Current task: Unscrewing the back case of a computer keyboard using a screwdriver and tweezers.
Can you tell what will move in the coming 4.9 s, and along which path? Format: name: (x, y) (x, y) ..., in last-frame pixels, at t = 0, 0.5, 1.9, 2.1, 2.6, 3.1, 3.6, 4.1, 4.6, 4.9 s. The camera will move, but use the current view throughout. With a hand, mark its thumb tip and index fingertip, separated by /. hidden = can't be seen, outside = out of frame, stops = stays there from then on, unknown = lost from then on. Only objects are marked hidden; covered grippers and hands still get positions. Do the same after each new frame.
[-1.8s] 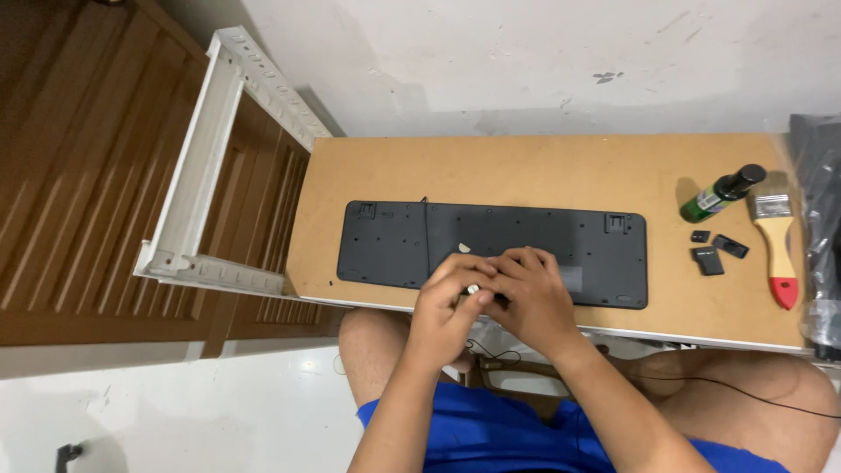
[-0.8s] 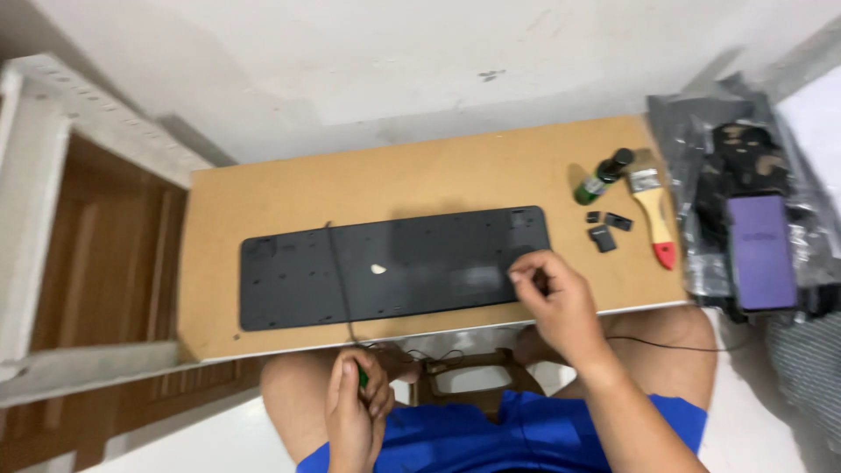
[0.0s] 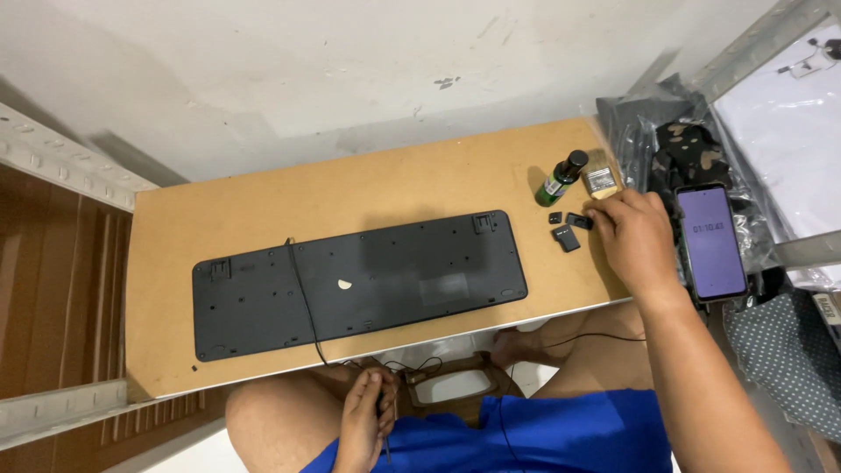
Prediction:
curved metal tweezers: hidden hidden (615, 185) (606, 181) (639, 184) (561, 261) (543, 300) stops
right hand: (595, 212)/(589, 205) (497, 220)/(486, 207) (622, 201)/(620, 203) (615, 203)/(616, 206) (643, 202)/(641, 186) (562, 279)/(557, 257) (553, 310)/(545, 295) stops

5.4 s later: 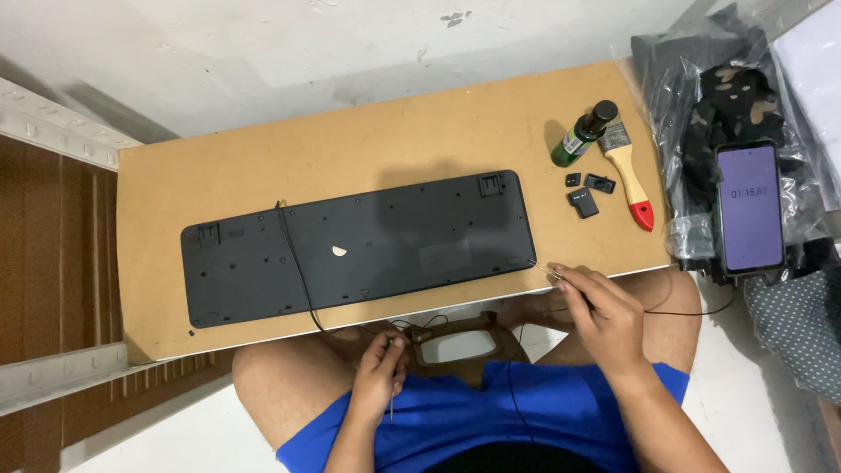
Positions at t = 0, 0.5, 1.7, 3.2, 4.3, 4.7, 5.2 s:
curved metal tweezers: (559, 276) (555, 273) (587, 261) (560, 273) (646, 212) (644, 184) (619, 244)
tiny black screw: hidden hidden hidden (536, 264) (620, 195) (616, 171) (607, 168)
left hand: (400, 340)/(406, 345) (402, 340)/(408, 347) (433, 346)/(437, 352) (521, 275)/(531, 263) (517, 276)/(529, 263) (518, 274)/(530, 264) (515, 290)/(528, 266)
right hand: (564, 283)/(556, 270) (567, 285)/(559, 270) (596, 269)/(591, 268) (565, 276)/(559, 268) (651, 221)/(647, 211) (651, 194)/(649, 185) (623, 256)/(624, 249)

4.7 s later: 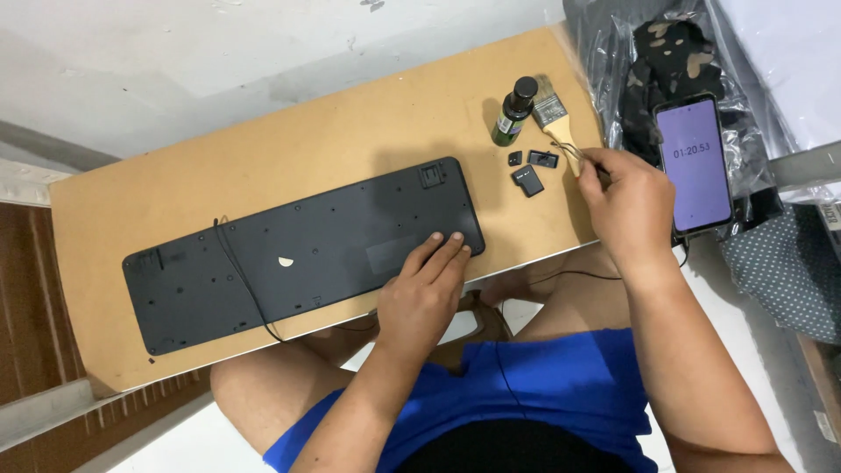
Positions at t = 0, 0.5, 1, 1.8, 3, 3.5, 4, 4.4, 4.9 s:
green-handled screwdriver: hidden hidden hidden hidden (366, 227) (360, 226) (346, 208) (347, 210) (376, 151)
curved metal tweezers: (577, 155) (551, 222) (459, 358) (413, 217) (434, 175) (430, 174) (426, 174) (425, 173) (437, 111)
tiny black screw: hidden hidden hidden hidden hidden (442, 161) (443, 139) (445, 120) hidden
left hand: (459, 263)/(467, 251) (455, 280)/(463, 255) (442, 351)/(453, 366) (418, 228)/(410, 210) (433, 181)/(430, 169) (429, 181)/(426, 171) (429, 178)/(429, 170) (430, 174)/(426, 166) (441, 120)/(437, 114)
right hand: (585, 165)/(582, 156) (555, 233)/(558, 226) (473, 350)/(461, 346) (458, 225)/(449, 195) (464, 217)/(453, 195) stops

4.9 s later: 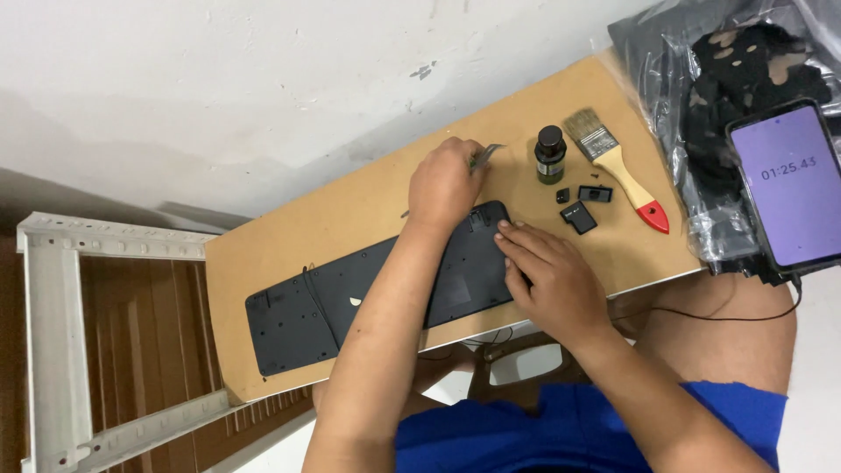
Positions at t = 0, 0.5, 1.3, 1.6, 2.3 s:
green-handled screwdriver: (427, 200) (443, 186) (445, 393) (427, 423) (432, 414)
curved metal tweezers: (481, 158) (460, 178) (470, 378) (444, 408) (445, 404)
left hand: (485, 166)/(482, 160) (472, 188)/(463, 175) (490, 387)/(483, 379) (463, 414)/(457, 408) (458, 408)/(455, 403)
right hand: (509, 258)/(494, 238) (508, 262)/(495, 240) (615, 203)/(612, 194) (619, 178)/(607, 171) (636, 197)/(643, 174)

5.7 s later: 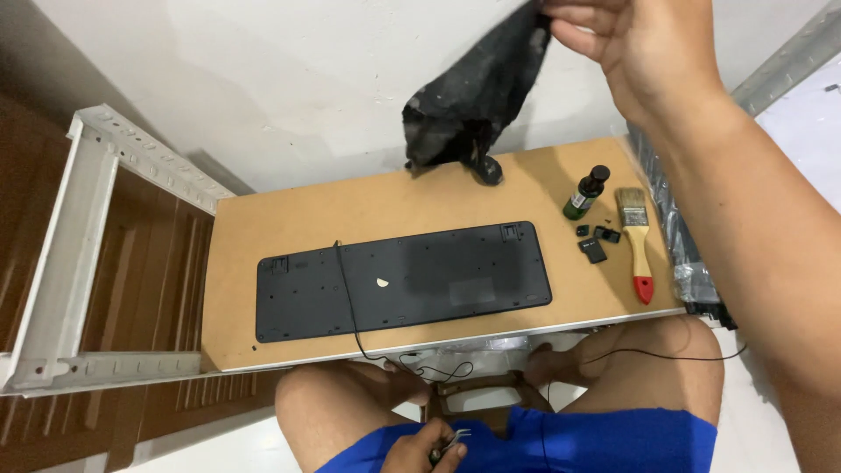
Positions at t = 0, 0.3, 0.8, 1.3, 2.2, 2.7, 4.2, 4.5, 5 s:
green-handled screwdriver: (435, 455) (447, 459) (459, 454) (421, 379) (358, 257) (309, 230) (265, 226) (331, 276) (452, 368)
curved metal tweezers: (451, 443) (460, 449) (472, 442) (456, 453) (413, 219) hidden (321, 205) (317, 198) (430, 336)
black camouflage cloth: hidden (546, 163) (525, 167) (531, 165) (465, 201) (432, 194) (418, 189) (413, 192) (426, 191)
left hand: (464, 445)/(449, 448) (481, 448)/(462, 452) (488, 447)/(472, 446) (479, 453)/(458, 457) (424, 223)/(405, 205) (347, 198)/(346, 189) (337, 217)/(334, 175) (326, 204)/(327, 195) (447, 322)/(452, 321)

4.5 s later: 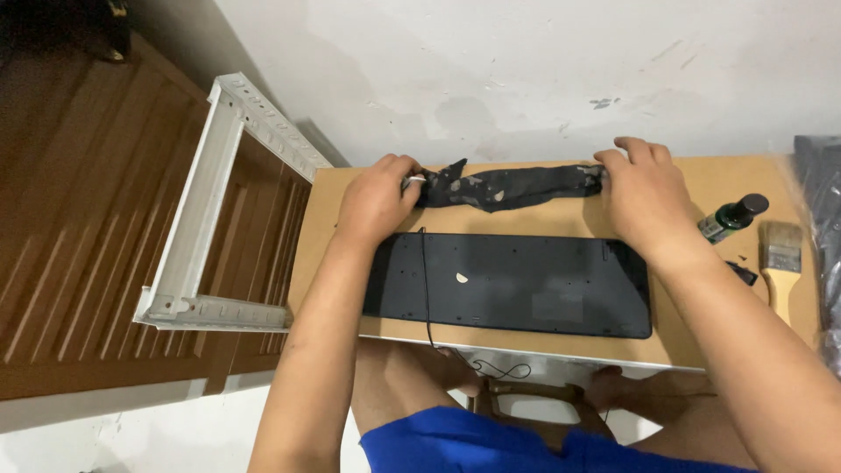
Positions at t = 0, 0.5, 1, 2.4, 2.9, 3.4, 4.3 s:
green-handled screwdriver: (412, 260) (523, 378) (551, 391) (659, 275) (670, 302) (681, 329) (554, 396)
curved metal tweezers: (411, 181) (507, 346) (536, 403) (478, 375) (320, 268) (331, 271) (340, 275)
black camouflage cloth: (510, 187) (528, 187) stops
left hand: (417, 187)/(419, 177) (526, 332)/(532, 331) (532, 358)/(555, 335) (479, 380)/(486, 368) (323, 277)/(316, 270) (319, 269)/(321, 265) (561, 401)/(565, 361)
right hand: (611, 185)/(601, 159) (534, 404)/(529, 393) (554, 415)/(543, 390) (669, 294)/(677, 303) unknown

